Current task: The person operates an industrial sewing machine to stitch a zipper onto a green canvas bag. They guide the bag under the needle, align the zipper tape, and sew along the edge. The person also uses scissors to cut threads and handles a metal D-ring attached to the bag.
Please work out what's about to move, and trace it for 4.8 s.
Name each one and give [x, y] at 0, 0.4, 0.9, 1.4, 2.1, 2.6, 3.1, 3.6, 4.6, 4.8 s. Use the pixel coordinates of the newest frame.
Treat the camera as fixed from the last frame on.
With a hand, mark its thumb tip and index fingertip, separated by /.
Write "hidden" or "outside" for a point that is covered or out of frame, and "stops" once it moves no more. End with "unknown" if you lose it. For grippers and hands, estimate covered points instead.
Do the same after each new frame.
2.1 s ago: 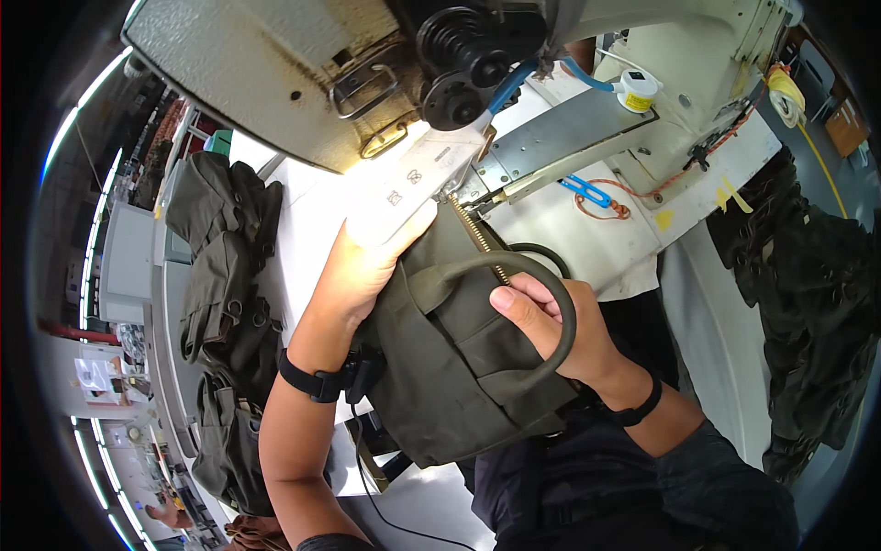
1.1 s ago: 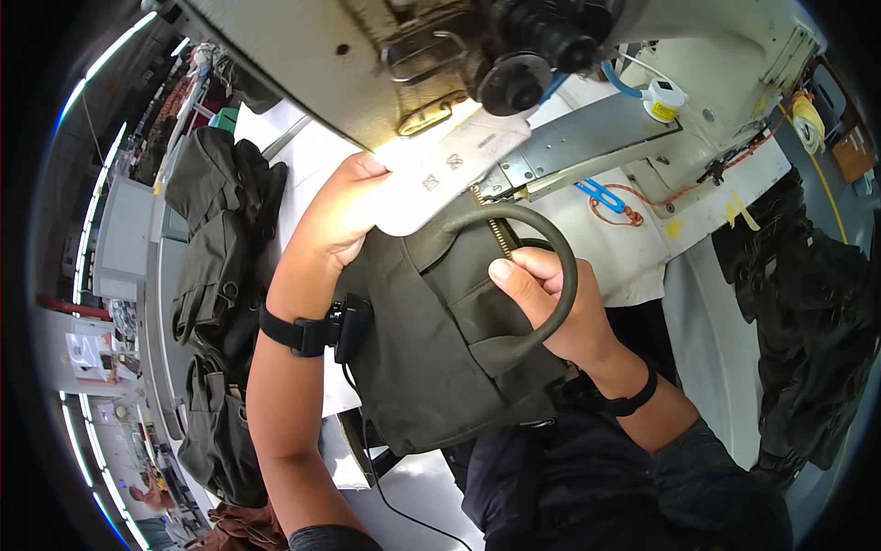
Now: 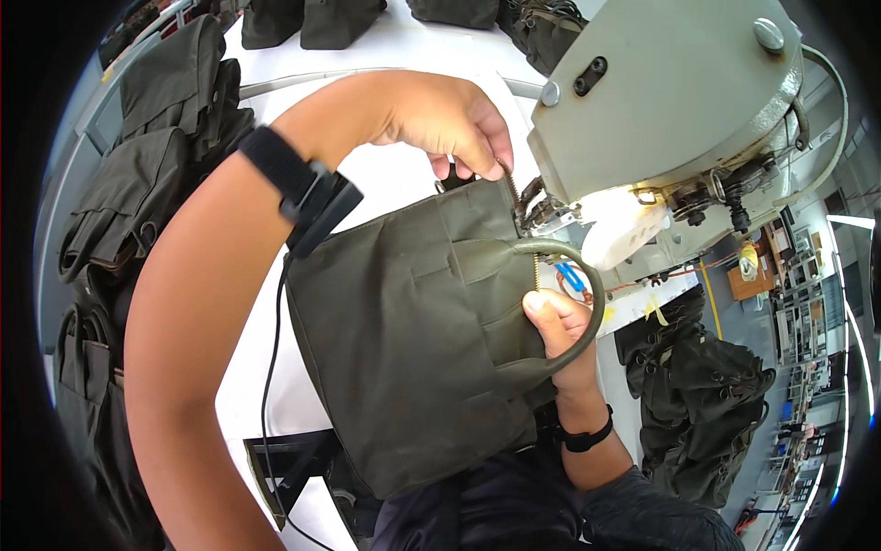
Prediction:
olive green canvas zipper bag: [420, 331] [442, 344] [433, 343] [488, 374] [505, 365] [490, 357] [477, 361] [524, 344] [479, 285] [477, 267]
left hand: [505, 175]/[498, 171] [440, 241]/[460, 230] [488, 201]/[481, 192] [461, 325]/[512, 281] [508, 406]/[533, 403] [504, 417]/[529, 405] [448, 423]/[495, 387] [544, 425]/[524, 349] [524, 375]/[506, 283] unknown
right hand: [527, 293]/[528, 324] [524, 296]/[528, 329] [524, 293]/[527, 329] [553, 387]/[529, 386] [548, 385]/[520, 411] [533, 387]/[510, 415] [526, 386]/[508, 413] [551, 397]/[536, 434] [527, 351]/[515, 388] [532, 348]/[519, 387]

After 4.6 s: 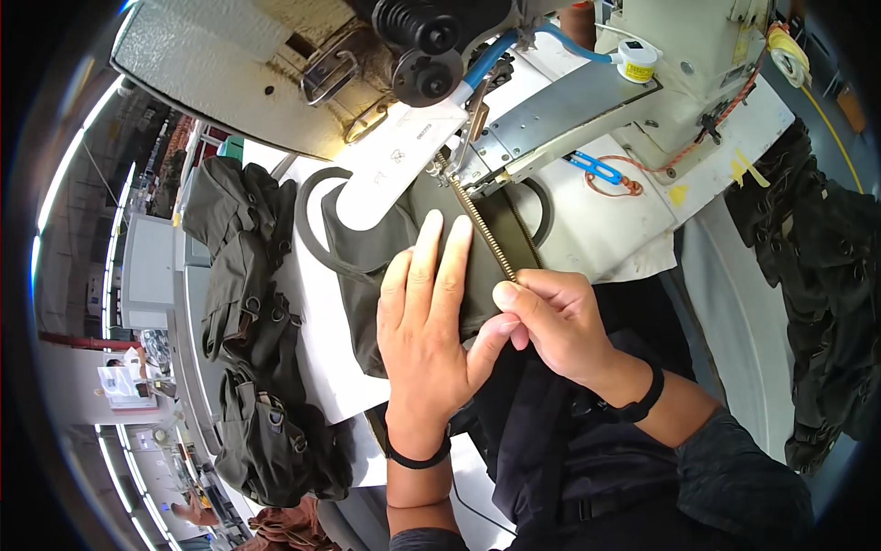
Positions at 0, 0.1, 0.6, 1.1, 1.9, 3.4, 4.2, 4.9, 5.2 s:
olive green canvas zipper bag: [420, 248] [407, 235] [371, 253] [348, 219] [376, 211] [349, 248] [351, 249] [344, 242] [356, 235]
right hand: [502, 289]/[511, 328] [503, 285]/[512, 327] [480, 244]/[496, 286] [457, 193]/[458, 231] [477, 182]/[471, 213] [460, 198]/[456, 219] [459, 155]/[464, 180] [454, 154]/[457, 168] [456, 152]/[457, 166]

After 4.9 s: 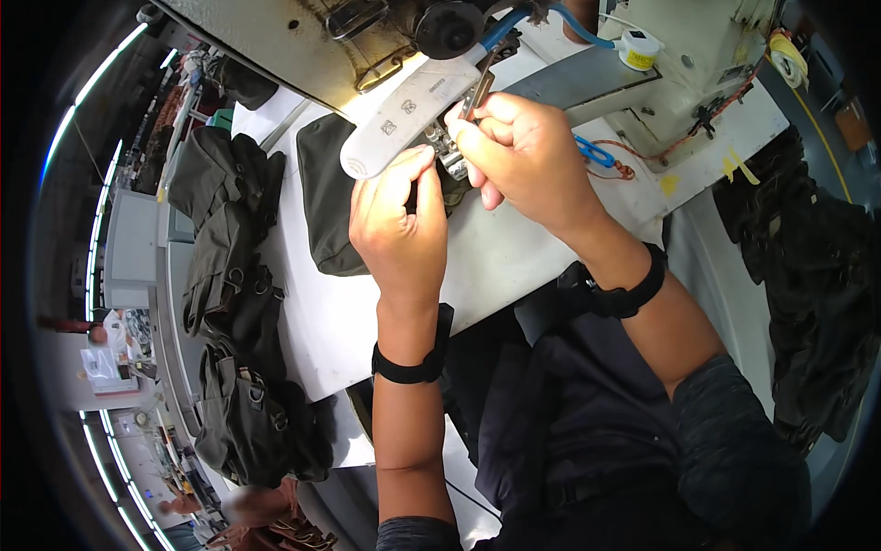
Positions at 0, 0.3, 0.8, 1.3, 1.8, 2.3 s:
olive green canvas zipper bag: [337, 207] [348, 201] [465, 276] [423, 289] [424, 284] [431, 290]
left hand: [428, 164]/[428, 153] [437, 210]/[414, 165] [442, 227]/[403, 221] [434, 164]/[439, 153] [420, 155]/[421, 137] [429, 150]/[444, 133]
right hand: [456, 123]/[457, 138] [459, 121]/[458, 136] [455, 123]/[453, 125] [467, 131]/[478, 148] [507, 131]/[499, 126] unknown

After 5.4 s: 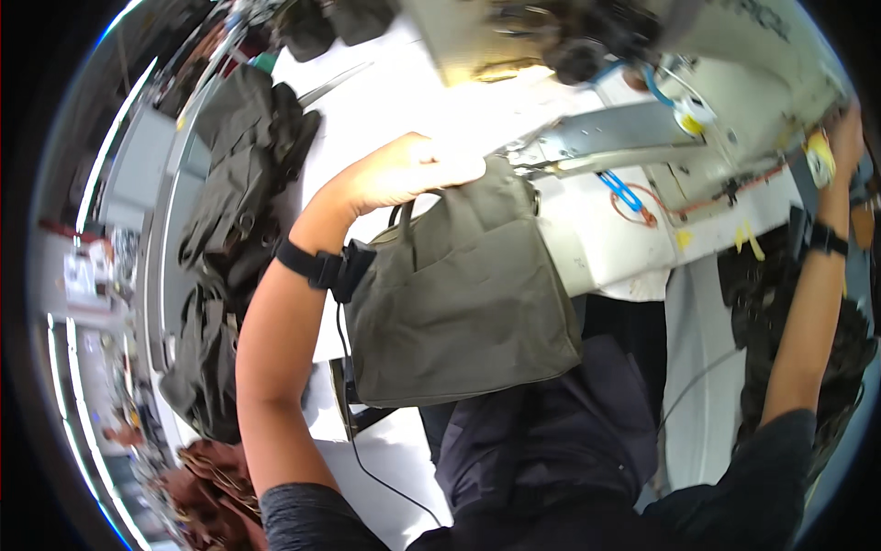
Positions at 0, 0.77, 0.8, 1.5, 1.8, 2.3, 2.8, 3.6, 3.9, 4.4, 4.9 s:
olive green canvas zipper bag: [461, 296] [435, 302] [434, 304] [433, 307] [414, 328] [428, 331] [429, 311] [438, 328] stops
left hand: [471, 170]/[470, 174] [381, 269]/[372, 225] [382, 269]/[367, 225] [370, 215]/[367, 239] [360, 212]/[351, 237] [367, 235]/[375, 241] [363, 244]/[367, 215] [376, 257]/[382, 246] [370, 251]/[385, 249] [375, 249]/[382, 257] [373, 250]/[383, 257]

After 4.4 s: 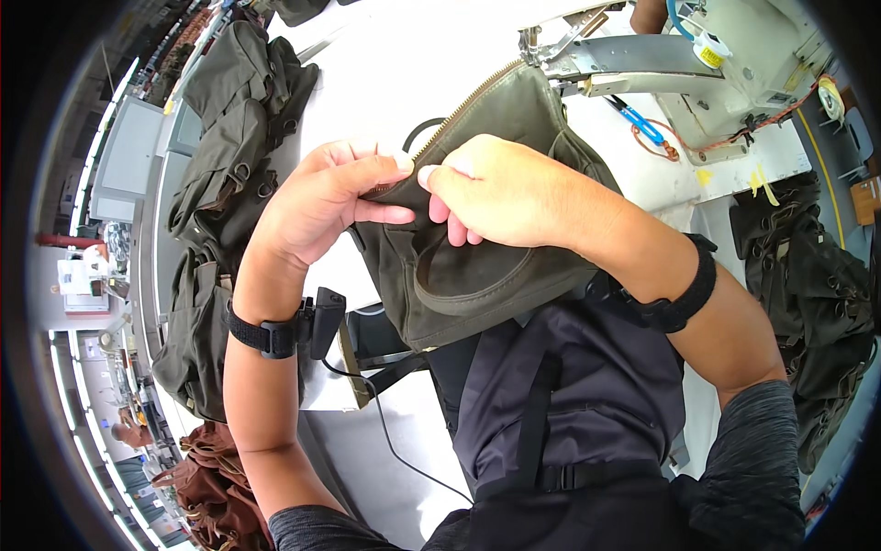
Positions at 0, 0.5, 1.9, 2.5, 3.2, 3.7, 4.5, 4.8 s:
olive green canvas zipper bag: [475, 248] [477, 247] [483, 245] [485, 244] [487, 242] stops
right hand: [428, 177]/[451, 218] [426, 175]/[446, 221] [430, 166]/[448, 214] [435, 165]/[452, 220] [431, 163]/[450, 211] [430, 164]/[450, 213] [441, 162]/[448, 200] [436, 159]/[446, 199]

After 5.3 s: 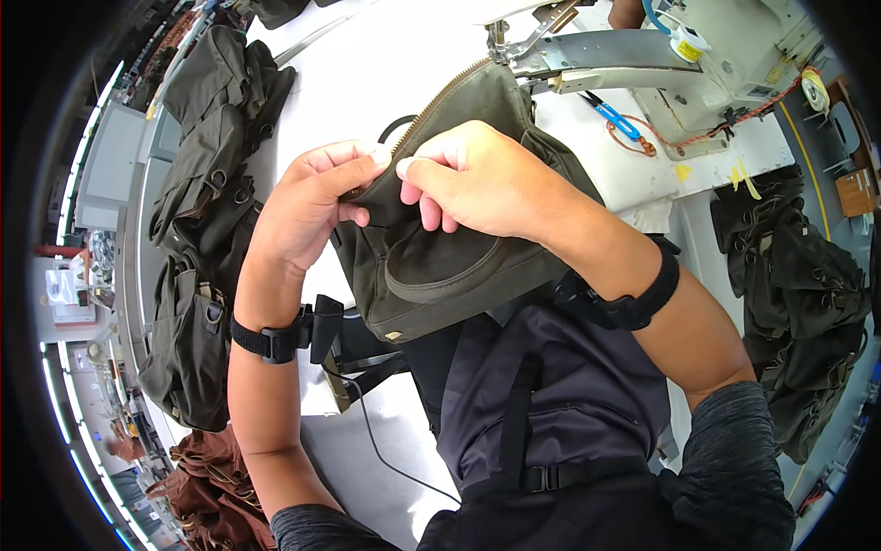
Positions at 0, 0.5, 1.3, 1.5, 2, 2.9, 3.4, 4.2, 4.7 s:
olive green canvas zipper bag: [461, 240] [461, 238] [451, 229] [442, 229] [445, 217] [449, 239] [455, 225] [483, 217] [482, 222]
left hand: [379, 156]/[389, 166] [370, 148]/[382, 163] [379, 173]/[368, 162] [366, 222]/[353, 209] [410, 315]/[415, 276] [405, 271]/[391, 255] [405, 251]/[389, 250] [463, 117]/[451, 81] [463, 120]/[449, 115]
right hand: [409, 170]/[416, 205] [407, 169]/[418, 204] [458, 192]/[455, 209] [446, 145]/[449, 188] [451, 127]/[446, 168] [465, 123]/[458, 143] [463, 126]/[452, 145] [531, 126]/[517, 115] [509, 127]/[484, 131]

